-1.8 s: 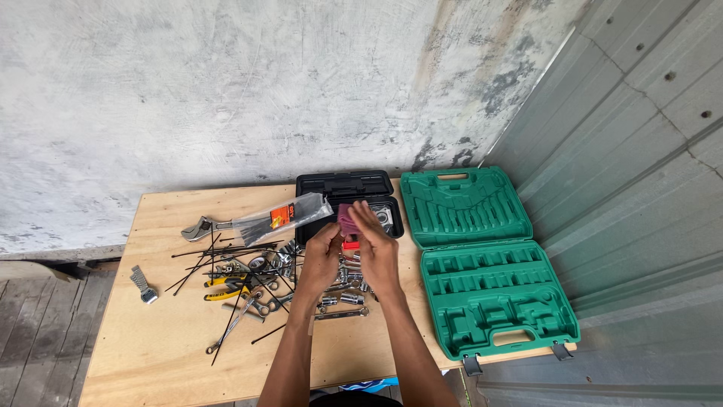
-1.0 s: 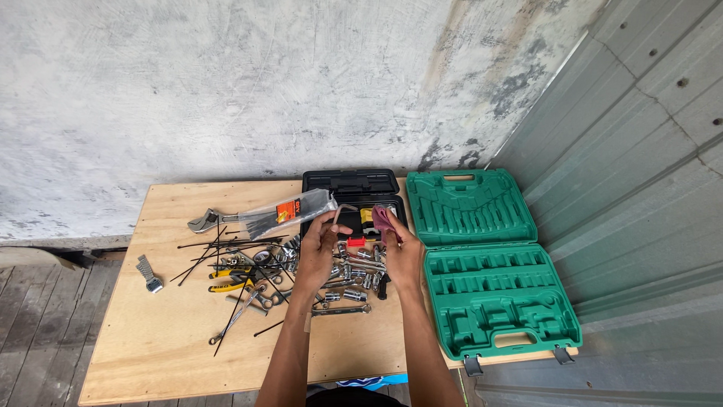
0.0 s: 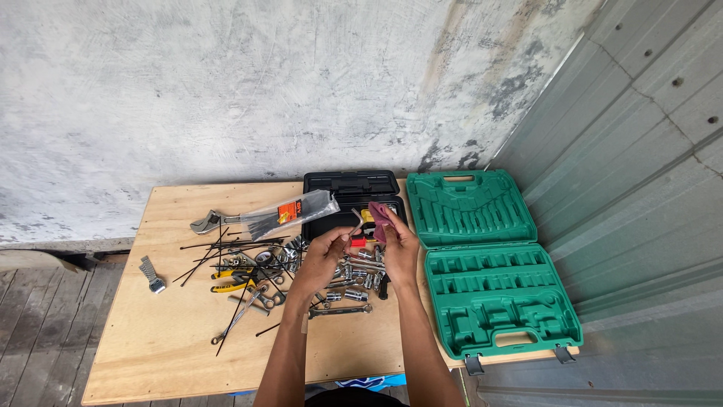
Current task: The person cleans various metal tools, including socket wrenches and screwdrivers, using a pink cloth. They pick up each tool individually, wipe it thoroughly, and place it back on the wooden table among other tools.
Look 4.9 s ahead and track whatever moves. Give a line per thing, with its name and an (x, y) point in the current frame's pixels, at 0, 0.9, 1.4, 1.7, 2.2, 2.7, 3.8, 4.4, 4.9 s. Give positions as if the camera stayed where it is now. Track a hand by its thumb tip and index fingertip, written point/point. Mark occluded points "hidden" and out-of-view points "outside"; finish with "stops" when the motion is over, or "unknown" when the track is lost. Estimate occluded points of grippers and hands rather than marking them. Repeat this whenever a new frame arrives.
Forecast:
pink cloth: (380, 218) (373, 216) (388, 214) (374, 221) (346, 221) (387, 214) (376, 218) (387, 216) (332, 222)
long metal hex key: (355, 227) (353, 234) (338, 224) (328, 220) (325, 208) (326, 217) (329, 216) (339, 218) (371, 220)
left hand: (347, 237)/(360, 230) (351, 239)/(351, 235) (313, 221)/(318, 222) (305, 211)/(314, 212) (325, 212)/(331, 210) (315, 213)/(322, 209) (310, 215)/(320, 208) (300, 213)/(320, 215) (325, 219)/(340, 215)
right hand: (386, 224)/(384, 206) (369, 221)/(371, 205) (384, 217)/(387, 203) (370, 226)/(368, 217) (354, 234)/(348, 213) (395, 226)/(395, 204) (374, 223)/(370, 213) (383, 221)/(386, 205) (346, 236)/(338, 214)

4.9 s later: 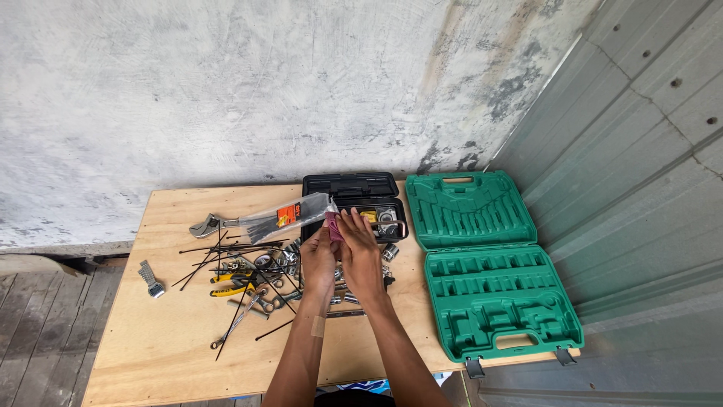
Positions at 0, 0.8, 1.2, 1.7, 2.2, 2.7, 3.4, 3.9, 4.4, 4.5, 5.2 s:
pink cloth: (333, 226) (385, 217) (381, 215) (370, 230) (396, 243) (397, 241) (316, 246) (313, 251) (344, 239) (320, 247) (311, 244)
long metal hex key: (373, 224) (335, 218) (337, 221) (343, 227) (355, 238) (349, 242) (353, 243) (351, 247) (315, 241) (310, 245) (354, 240)
left hand: (326, 224)/(341, 219) (296, 218)/(311, 214) (300, 218)/(316, 212) (306, 224)/(320, 216) (315, 229)/(332, 223) (310, 233)/(331, 232) (311, 240)/(328, 243) (300, 250)/(317, 248) (276, 239)/(302, 236) (286, 243)/(310, 240) (299, 243)/(317, 241)
right hand: (347, 240)/(339, 218) (393, 230)/(391, 210) (385, 229)/(390, 206) (380, 239)/(373, 221) (408, 232)/(397, 232) (394, 237)/(389, 232) (327, 265)/(326, 238) (327, 267)/(316, 240) (355, 253)/(349, 224) (331, 259)/(321, 232) (328, 260)/(313, 233)

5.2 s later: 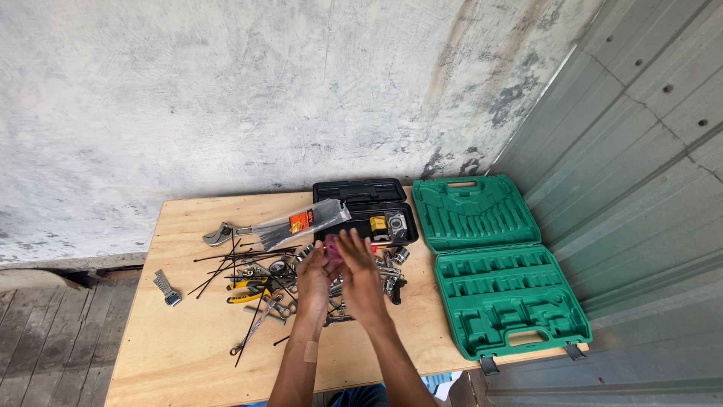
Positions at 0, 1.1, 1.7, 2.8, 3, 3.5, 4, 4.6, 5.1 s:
pink cloth: (332, 249) (340, 238) (377, 241) (362, 227) (344, 241) (336, 244) (343, 244) (374, 240) (383, 240)
long metal hex key: (372, 243) (326, 239) (334, 241) (350, 238) (348, 242) (343, 251) (339, 260) (355, 250) (350, 246)
left hand: (319, 248)/(334, 246) (302, 240)/(318, 234) (288, 237)/(307, 232) (340, 252)/(351, 239) (343, 257)/(356, 249) (335, 260)/(344, 262) (337, 261)/(345, 254) (341, 264)/(348, 253) (315, 245)/(323, 263)
right hand: (348, 263)/(335, 238) (346, 248)/(339, 229) (385, 238)/(382, 230) (370, 239)/(369, 216) (355, 248)/(346, 230) (346, 249)/(335, 233) (350, 253)/(341, 236) (373, 235)/(370, 231) (389, 237)/(385, 231)

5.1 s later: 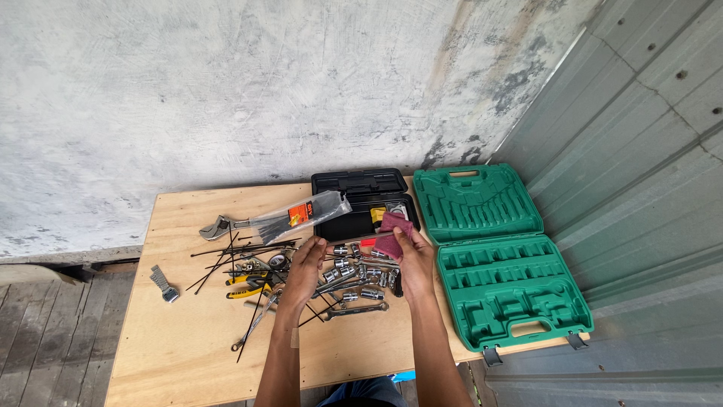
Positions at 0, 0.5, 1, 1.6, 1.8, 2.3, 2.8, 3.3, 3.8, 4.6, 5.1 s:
pink cloth: (392, 234) (346, 236) (347, 237) (421, 273) (417, 287) (418, 294) stops
long metal hex key: (357, 240) (364, 235) (371, 231) (375, 250) (385, 252) (400, 251) (366, 236) (350, 231) (348, 236) hidden hidden
left hand: (321, 240)/(330, 258) (335, 241)/(343, 248) (337, 238)/(344, 245) (351, 248)/(355, 254) (362, 253)/(368, 266) (373, 246)/(378, 258) (344, 237)/(343, 238) (317, 237)/(327, 228) (337, 238)/(333, 247) (343, 234)/(333, 251) (329, 230)/(322, 241)
right hand: (397, 231)/(393, 224) (353, 245)/(346, 225) (355, 244)/(346, 225) (425, 271)/(428, 263) (425, 287)/(431, 275) (423, 259)/(427, 241) (388, 239)/(385, 232) (375, 228)/(372, 226) (373, 232)/(366, 231) (380, 231)/(371, 231) (379, 229)/(372, 226)

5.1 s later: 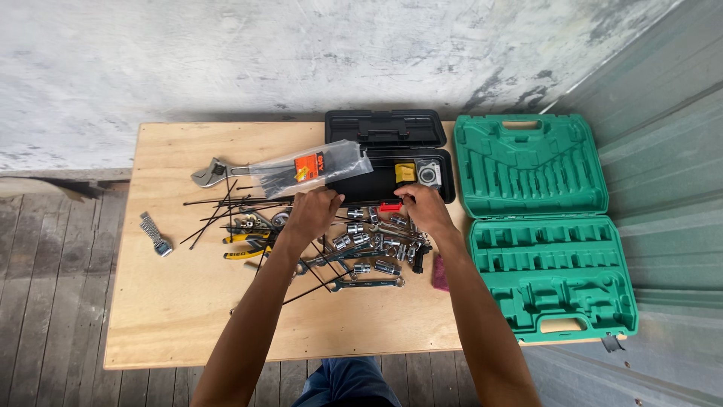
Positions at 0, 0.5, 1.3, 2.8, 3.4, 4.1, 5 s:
black cable tie: hidden hidden (219, 197) (315, 209) (352, 239) (330, 237) (328, 236)
left hand: (342, 196)/(332, 206) (250, 216)/(252, 212) (226, 216)/(220, 208) (296, 204)/(306, 199) (359, 235)/(354, 223) (294, 245)/(286, 229) (276, 242)/(268, 227)
right hand: (405, 198)/(396, 192) (324, 198)/(315, 193) (245, 196)/(239, 189) (368, 218)/(364, 208) (381, 233)/(366, 222) (410, 237)/(393, 227) (392, 233)/(372, 228)

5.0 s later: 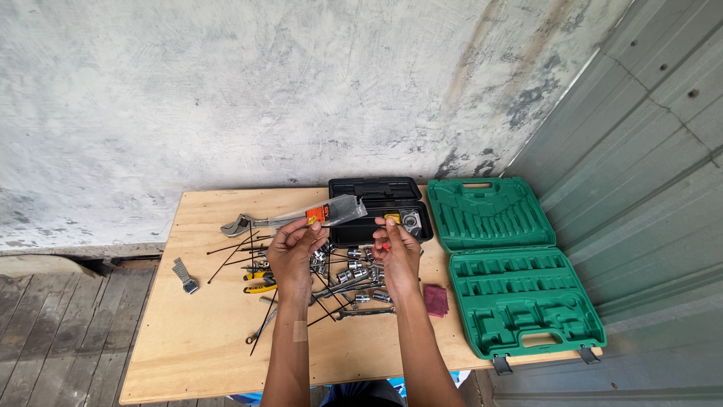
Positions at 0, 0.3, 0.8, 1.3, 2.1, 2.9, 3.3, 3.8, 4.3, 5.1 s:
black cable tie: (348, 225) (352, 225) (353, 230) (358, 230) (362, 234) (361, 232) (350, 233) (355, 223) (366, 217) (380, 198)
left hand: (315, 226)/(309, 219) (318, 226)/(311, 219) (339, 231)/(328, 218) (336, 229)/(324, 221) (364, 236)/(358, 226) (330, 232)/(326, 224) (347, 233)/(343, 226) (322, 223)/(318, 218) (322, 213)/(331, 212) (349, 233)/(336, 198)
right hand: (390, 222)/(376, 223) (395, 226)/(380, 221) (377, 227)/(364, 224) (394, 228)/(381, 226) (372, 235)/(362, 229) (399, 231)/(384, 228) (359, 234)/(347, 230) (388, 221)/(381, 216) (400, 216)/(411, 204) (410, 193)/(418, 186)

